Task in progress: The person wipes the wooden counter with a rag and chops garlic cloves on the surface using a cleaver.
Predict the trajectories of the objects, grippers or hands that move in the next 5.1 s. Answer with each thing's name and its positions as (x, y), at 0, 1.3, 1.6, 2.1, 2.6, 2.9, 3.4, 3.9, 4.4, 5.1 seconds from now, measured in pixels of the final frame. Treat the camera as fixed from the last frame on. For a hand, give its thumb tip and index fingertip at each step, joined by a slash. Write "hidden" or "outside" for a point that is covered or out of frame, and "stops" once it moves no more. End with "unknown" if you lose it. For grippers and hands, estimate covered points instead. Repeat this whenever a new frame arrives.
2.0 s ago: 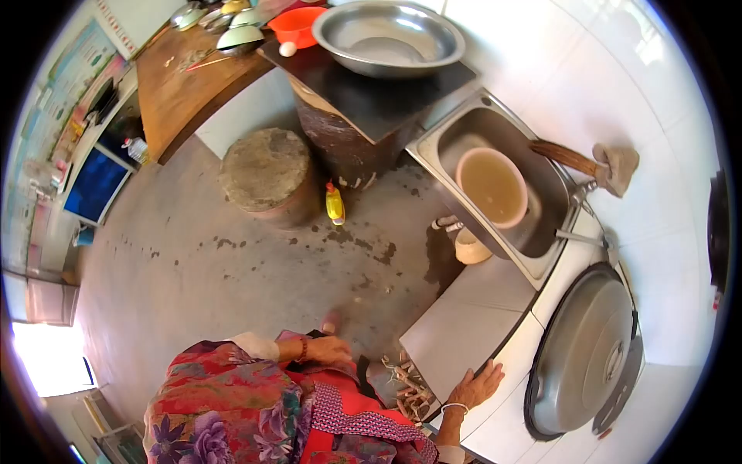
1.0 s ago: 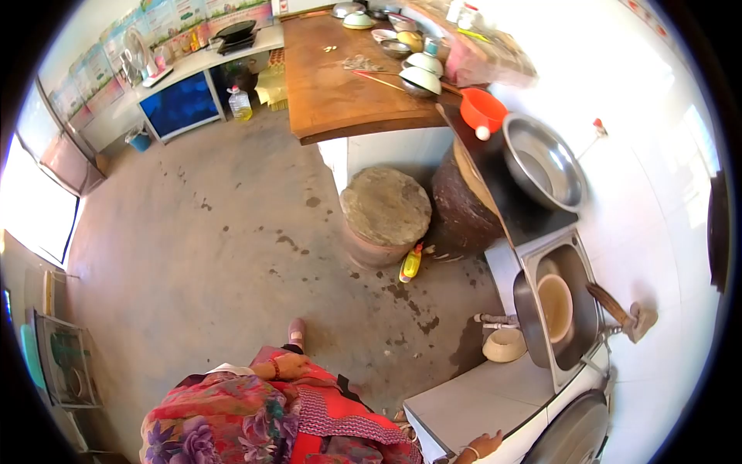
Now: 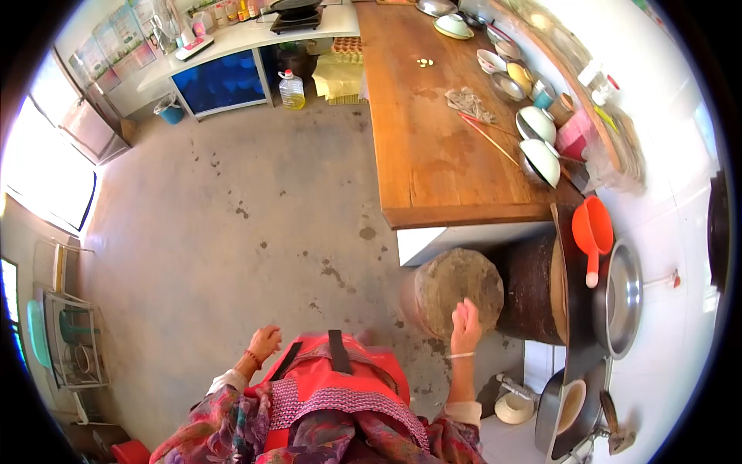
beige cloth rag: (468, 104) (468, 104) (463, 98) (398, 83) (389, 130) (436, 91) (439, 93) (461, 55) (418, 61) (461, 71)
left hand: (278, 333)/(280, 330) (279, 149)/(281, 152) (264, 153)/(264, 158) (278, 131)/(278, 135) (298, 89)/(299, 92) (348, 53)/(349, 52) (426, 69)/(434, 60) (401, 40)/(404, 37) stops
right hand: (457, 311)/(465, 300) (460, 106)/(471, 92) (468, 101)/(473, 99) (396, 88)/(396, 83) (405, 124)/(407, 124) (440, 95)/(451, 93) (439, 95)/(451, 90) (468, 56)/(476, 53) (403, 59)/(405, 55) (457, 73)/(466, 71)

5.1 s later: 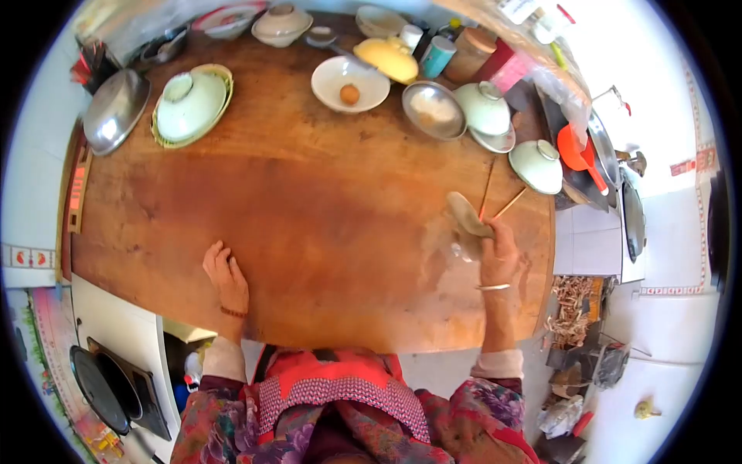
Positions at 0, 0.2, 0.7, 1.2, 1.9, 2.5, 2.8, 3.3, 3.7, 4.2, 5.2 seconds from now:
beige cloth rag: (468, 224) (448, 202) (466, 279) (491, 270) stops
cleaver with wooden handle: hidden (521, 101) (521, 101) (521, 101) (520, 102) (521, 99) (536, 100) (478, 176) (364, 209) stops
small bunch of garlic cloves: hidden hidden hidden hidden hidden hidden hidden hidden hidden (277, 220) (288, 229)
left hand: (233, 261)/(228, 250) (246, 257)/(243, 247) (339, 208)/(345, 198) (334, 202)/(337, 190) (337, 201)/(338, 189) (337, 202)/(339, 189) (336, 203)/(339, 191) (325, 209)/(329, 195) (285, 220)/(289, 202) (324, 206)/(323, 207) (286, 234)/(283, 227)
right hand: (485, 242)/(485, 222) (438, 226)/(437, 209) (474, 290)/(471, 285) (520, 125)/(522, 116) (511, 112)/(519, 111) (533, 104)/(534, 106) (539, 121)/(546, 120) (463, 234)/(468, 228) (376, 275)/(385, 267) stops

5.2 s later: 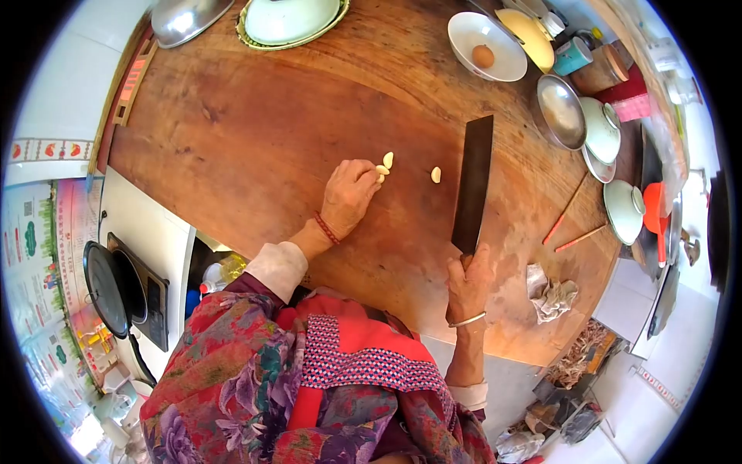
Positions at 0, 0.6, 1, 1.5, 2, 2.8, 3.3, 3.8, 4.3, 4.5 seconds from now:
cleaver with wooden handle: (473, 186) (482, 190) (497, 209) (487, 215) (481, 215) (484, 202) (477, 192) (480, 184) (483, 188) (479, 192)
small bunch of garlic cloves: (380, 179) (434, 205) (466, 223) (469, 229) (470, 228) (469, 228) (468, 225) stops
left hand: (376, 182)/(377, 175) (435, 227)/(438, 224) (454, 230)/(466, 220) (462, 230)/(465, 225) (461, 232)/(466, 227) (458, 234)/(460, 230) (459, 235)/(460, 229) (464, 234)/(462, 230) (449, 228)/(455, 222) (451, 224)/(454, 225)
right hand: (454, 258)/(467, 260) (465, 260)/(477, 259) (480, 277)/(489, 269) (470, 285)/(480, 273) (466, 290)/(476, 272) (472, 274)/(480, 261) (466, 265)/(476, 256) (470, 257)/(480, 251) stops

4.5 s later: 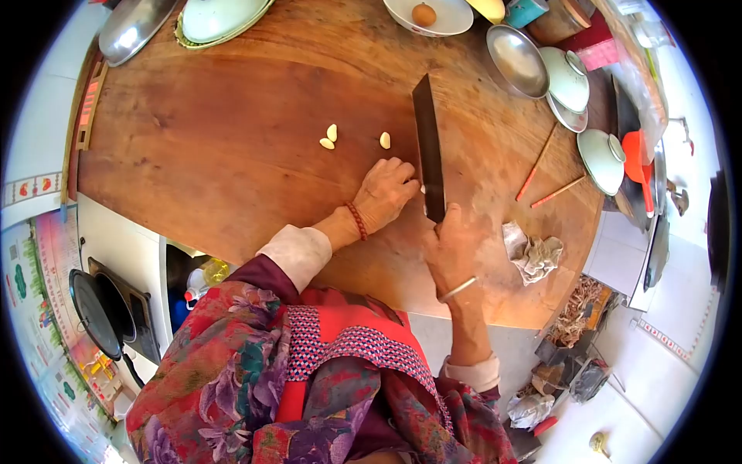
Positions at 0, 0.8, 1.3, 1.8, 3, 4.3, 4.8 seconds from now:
cleaver with wooden handle: (429, 150) (434, 145) (427, 142) (432, 136) (457, 167) (435, 161) (428, 158)
left hand: (408, 190)/(411, 190) (410, 189)/(410, 189) (409, 189)/(413, 187) (409, 190)/(411, 190) (419, 186)/(430, 175) (403, 189)/(410, 188) (397, 187)/(403, 184)
right hand: (433, 227)/(443, 214) (436, 227)/(445, 216) (423, 223)/(434, 212) (421, 210)/(432, 207) (448, 243)/(461, 240) (422, 237)/(433, 231) (421, 235)/(432, 230)

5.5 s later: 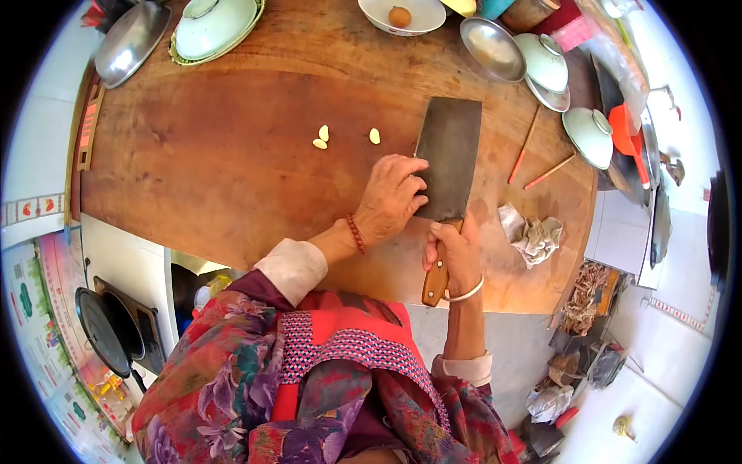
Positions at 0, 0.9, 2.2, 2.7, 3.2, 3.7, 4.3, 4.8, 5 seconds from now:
cleaver with wooden handle: (448, 159) (452, 140) (459, 212) (460, 209) (460, 209) (461, 210) (436, 188) (407, 127) (318, 46)
large pale green bowl: (215, 26) (215, 26) (215, 26) (219, 23) (154, 88) (160, 126) stops
left hand: (422, 196)/(421, 188) (416, 148)/(433, 153) (229, 34)/(214, 24) (221, 8)/outside (133, 79)/(115, 75) (186, 109)/(166, 89) (428, 187)/(431, 148) (397, 132)/(390, 94) (319, 54)/(309, 31)
right hand: (436, 222)/(441, 218) (458, 201)/(454, 198) (440, 268)/(445, 261) (438, 263)/(444, 254) (438, 261)/(445, 253) (434, 261)/(443, 253) (397, 242)/(406, 243) (372, 212)/(378, 198) (305, 126)/(314, 117)

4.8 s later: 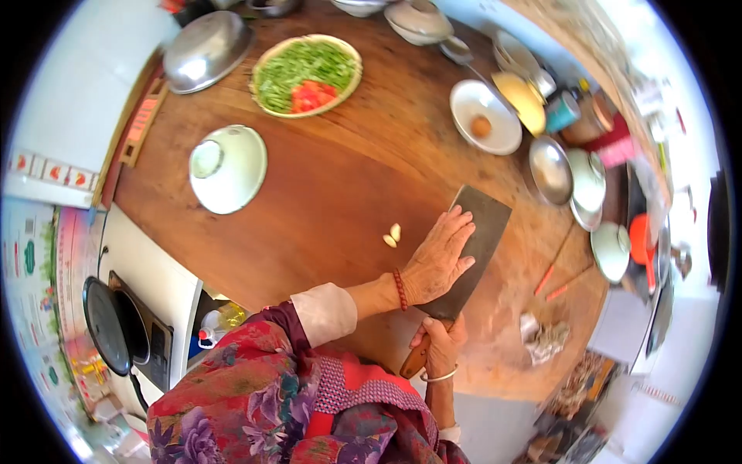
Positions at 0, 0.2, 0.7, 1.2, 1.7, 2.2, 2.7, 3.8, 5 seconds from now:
cleaver with wooden handle: (473, 249) (424, 164) (337, 74) (405, 151) (489, 261) (489, 277) (490, 274) (494, 276) (452, 258)
large pale green bowl: (227, 169) (227, 169) (227, 169) (227, 169) (232, 170) (235, 129) (309, 69) (315, 84) (315, 84)
peeled garlic clove: (439, 243) (439, 243) (439, 243) (439, 243) (439, 243) (439, 243) (439, 243) hidden (446, 260)
left hand: (467, 258)/(470, 224) (420, 169)/(418, 144) (299, 45)/(299, 40) (224, 62)/(233, 62) (228, 164)/(212, 138) (218, 115)/(204, 106) (314, 51)/(306, 38) (442, 256)/(448, 254) (440, 268)/(444, 266)
right hand: (428, 317)/(435, 305) (398, 241)/(404, 232) (334, 131)/(344, 132) (402, 231)/(407, 216) (464, 319)/(473, 305) (463, 320)/(474, 310) (464, 318)/(477, 306) (469, 326)/(476, 313) (462, 326)/(471, 311)

